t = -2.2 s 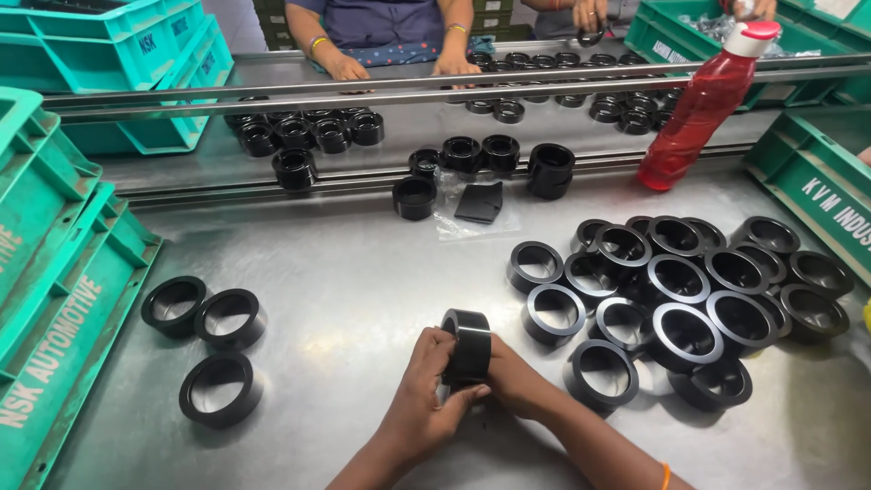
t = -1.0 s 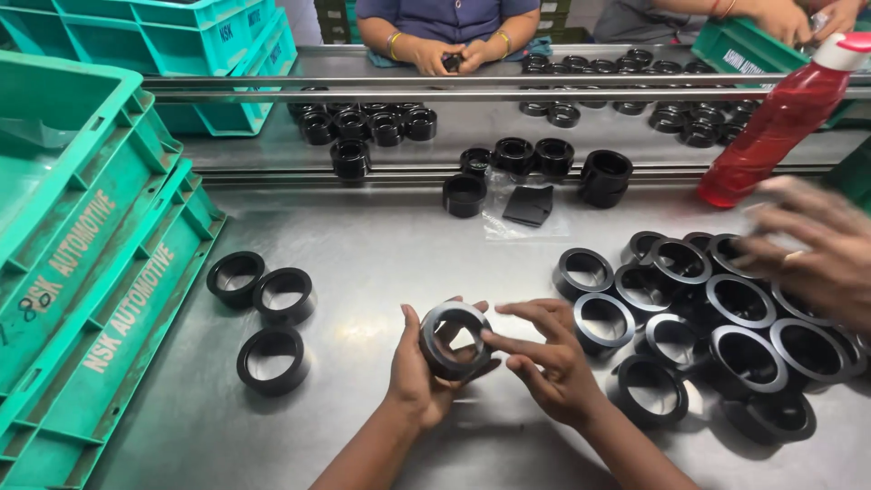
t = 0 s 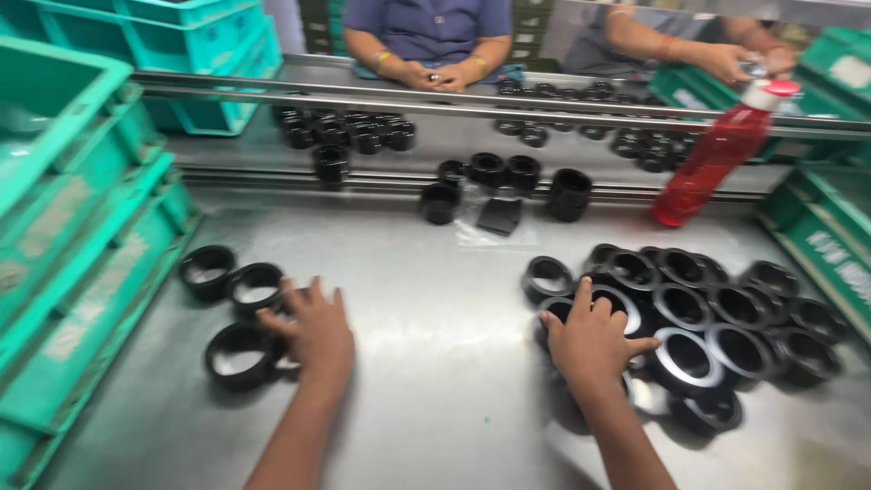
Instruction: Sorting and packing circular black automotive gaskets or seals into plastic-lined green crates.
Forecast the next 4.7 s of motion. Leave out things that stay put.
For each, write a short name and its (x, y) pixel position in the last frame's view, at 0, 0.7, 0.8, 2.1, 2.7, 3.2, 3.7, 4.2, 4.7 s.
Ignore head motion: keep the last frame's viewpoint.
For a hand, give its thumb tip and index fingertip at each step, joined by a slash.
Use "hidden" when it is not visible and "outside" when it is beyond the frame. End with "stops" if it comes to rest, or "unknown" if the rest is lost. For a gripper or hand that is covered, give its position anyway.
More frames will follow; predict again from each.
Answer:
black ring seal: (610, 309) (474, 348) (468, 347) (472, 342) (442, 337) (444, 360) (374, 328) (336, 343) (336, 343)
black ring seal: (554, 321) (554, 321) (554, 321) (554, 321) (554, 321) (554, 321) (560, 321) (472, 356) (476, 349)
left hand: (335, 310)/(330, 288) (485, 373)/(490, 362) (485, 384)/(487, 361) (481, 379)/(483, 354) (395, 314)/(442, 328) (421, 322)/(437, 319) (401, 341)/(382, 286) (448, 335)/(462, 344) (485, 387)/(487, 362)
right hand: (541, 321)/(584, 280) (480, 348)/(468, 319) (484, 360)/(468, 342) (471, 350)/(458, 335) (446, 365)/(452, 320) (450, 403)/(423, 351) (519, 331)/(528, 303) (489, 355)/(467, 320) (465, 351)/(460, 331)

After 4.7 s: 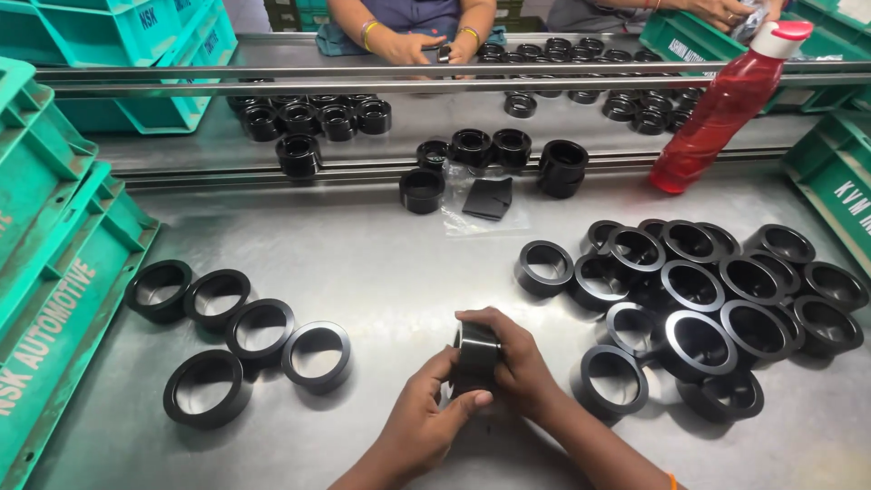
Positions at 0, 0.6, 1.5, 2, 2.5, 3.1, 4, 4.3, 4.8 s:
black ring seal: (475, 355) (470, 352) (471, 355) (437, 339) (450, 345) (428, 369) (348, 322) (316, 313) (275, 321)
black ring seal: hidden hidden hidden hidden hidden hidden hidden (566, 328) (507, 314)
left hand: (488, 395)/(489, 365) (484, 391)/(486, 363) (488, 402)/(482, 369) (395, 327)/(423, 332) (405, 330)/(442, 345) (377, 320)/(434, 311) (381, 314)/(340, 271) (349, 309)/(309, 285) (383, 320)/(369, 293)
right hand: (465, 351)/(458, 330) (467, 355)/(449, 350) (467, 361)/(452, 345) (465, 344)/(443, 315) (450, 382)/(453, 316) (448, 394)/(426, 340) (443, 385)/(428, 356) (467, 351)/(459, 317) (508, 327)/(494, 288)

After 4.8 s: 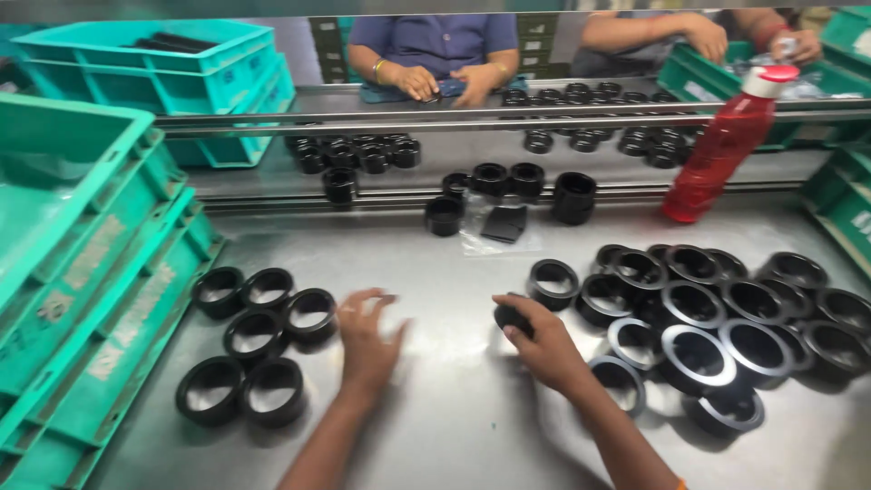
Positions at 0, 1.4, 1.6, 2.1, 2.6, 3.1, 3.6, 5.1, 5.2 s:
black ring seal: (514, 320) (473, 362) (477, 363) (478, 361) (478, 363) (478, 369) (478, 367) (439, 363) (428, 369)
left hand: (404, 325)/(392, 300) (490, 400)/(492, 379) (491, 396)/(494, 375) (492, 403)/(490, 375) (492, 402)/(493, 379) (494, 407)/(495, 384) (489, 398)/(490, 375) (410, 327)/(436, 316) (415, 330)/(426, 309)
right hand: (517, 335)/(505, 299) (473, 375)/(457, 375) (476, 356)/(466, 335) (474, 364)/(465, 339) (478, 373)/(466, 362) (475, 373)/(465, 368) (476, 373)/(466, 348) (447, 408)/(428, 356) (450, 435)/(412, 391)

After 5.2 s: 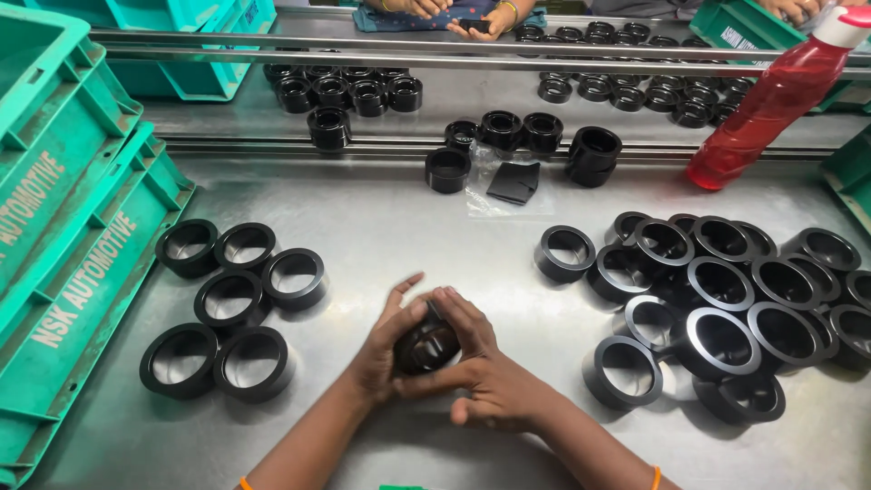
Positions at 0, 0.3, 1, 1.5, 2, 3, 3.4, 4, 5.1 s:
black ring seal: (427, 342) (358, 306) (309, 328) stops
black ring seal: (565, 253) (568, 255) (463, 354) (487, 347) (489, 336) (485, 345) (479, 343) (440, 335) (387, 304)
black ring seal: hidden hidden hidden hidden (582, 307) (582, 307) (582, 307) (582, 307) (508, 306)
left hand: (414, 301)/(425, 275) (391, 313)/(372, 277) (456, 339)/(471, 359) (494, 381)/(500, 357) (497, 381)/(496, 347) (496, 386)/(491, 349) (488, 375)/(487, 346) (391, 301)/(454, 308) (420, 324)/(400, 267)
right hand: (451, 417)/(409, 366) (511, 284)/(539, 248) (478, 343)/(455, 313) (474, 347)/(469, 306) (480, 341)/(470, 323) (474, 343)/(463, 326) (483, 339)/(469, 311) (457, 375)/(452, 320) (492, 334)/(474, 312)

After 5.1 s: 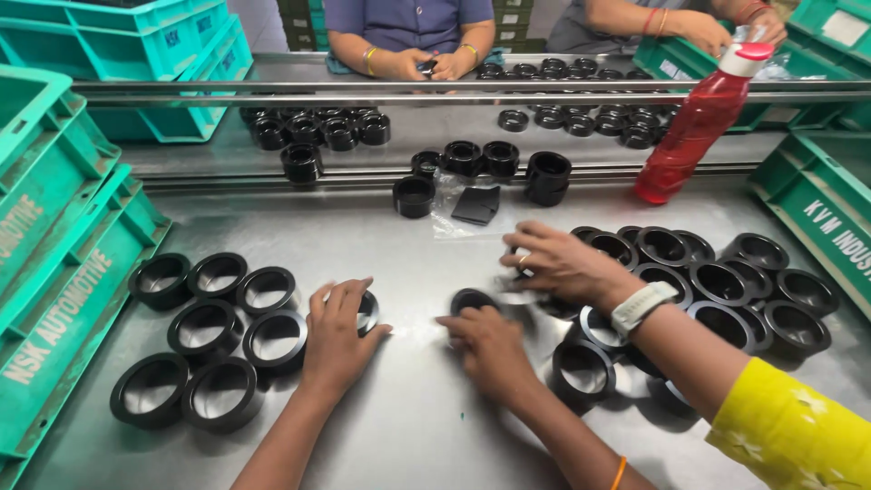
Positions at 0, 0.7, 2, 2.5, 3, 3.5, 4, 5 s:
black ring seal: (357, 313) (324, 284) stops
black ring seal: (474, 310) (436, 342) (438, 349) (423, 345) (396, 342) (396, 354) (390, 342) (349, 314)
black ring seal: hidden (527, 293) (527, 293) (527, 293) (527, 293) (527, 293) (538, 296) (449, 356)
left hand: (392, 333)/(370, 279) (449, 382)/(447, 348) (456, 402)/(446, 360) (442, 376)/(445, 359) (360, 325)/(411, 326) (366, 323)/(416, 312) (424, 362)/(414, 314) (460, 405)/(465, 378)
right hand: (461, 339)/(444, 319) (437, 360)/(422, 357) (439, 356)/(429, 349) (441, 353)/(428, 316) (417, 391)/(410, 339) (412, 415)/(390, 359) (498, 318)/(511, 277) (442, 354)/(432, 330)

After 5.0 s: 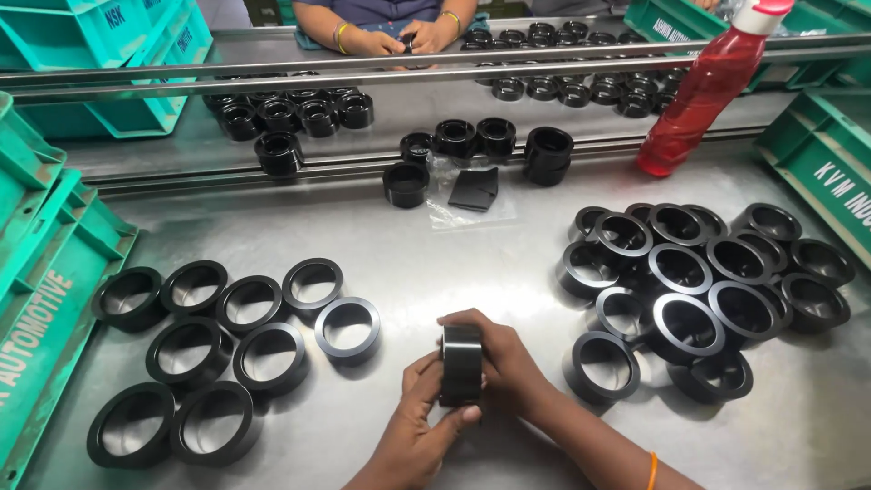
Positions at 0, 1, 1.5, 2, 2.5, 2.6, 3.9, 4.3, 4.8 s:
black ring seal: (461, 365) (444, 361) (452, 372) (436, 356) (405, 370) (401, 366) (361, 361) (345, 371) (345, 371)
black ring seal: hidden (550, 310) (550, 310) (550, 310) (550, 310) (550, 310) (542, 299) (462, 368) (461, 371)
left hand: (474, 412)/(476, 380) (463, 401)/(457, 373) (468, 413)/(461, 377) (445, 386)/(445, 368) (347, 339)/(402, 322) (339, 336)/(406, 318) (400, 362)/(377, 330) (423, 359)/(432, 360) (475, 413)/(473, 381)
right hand: (450, 356)/(436, 330) (453, 366)/(436, 354) (448, 366)/(429, 344) (452, 354)/(434, 323) (426, 419)/(412, 362) (426, 432)/(401, 394) (507, 314)/(507, 288) (480, 363)/(453, 328) (460, 358)/(444, 340)

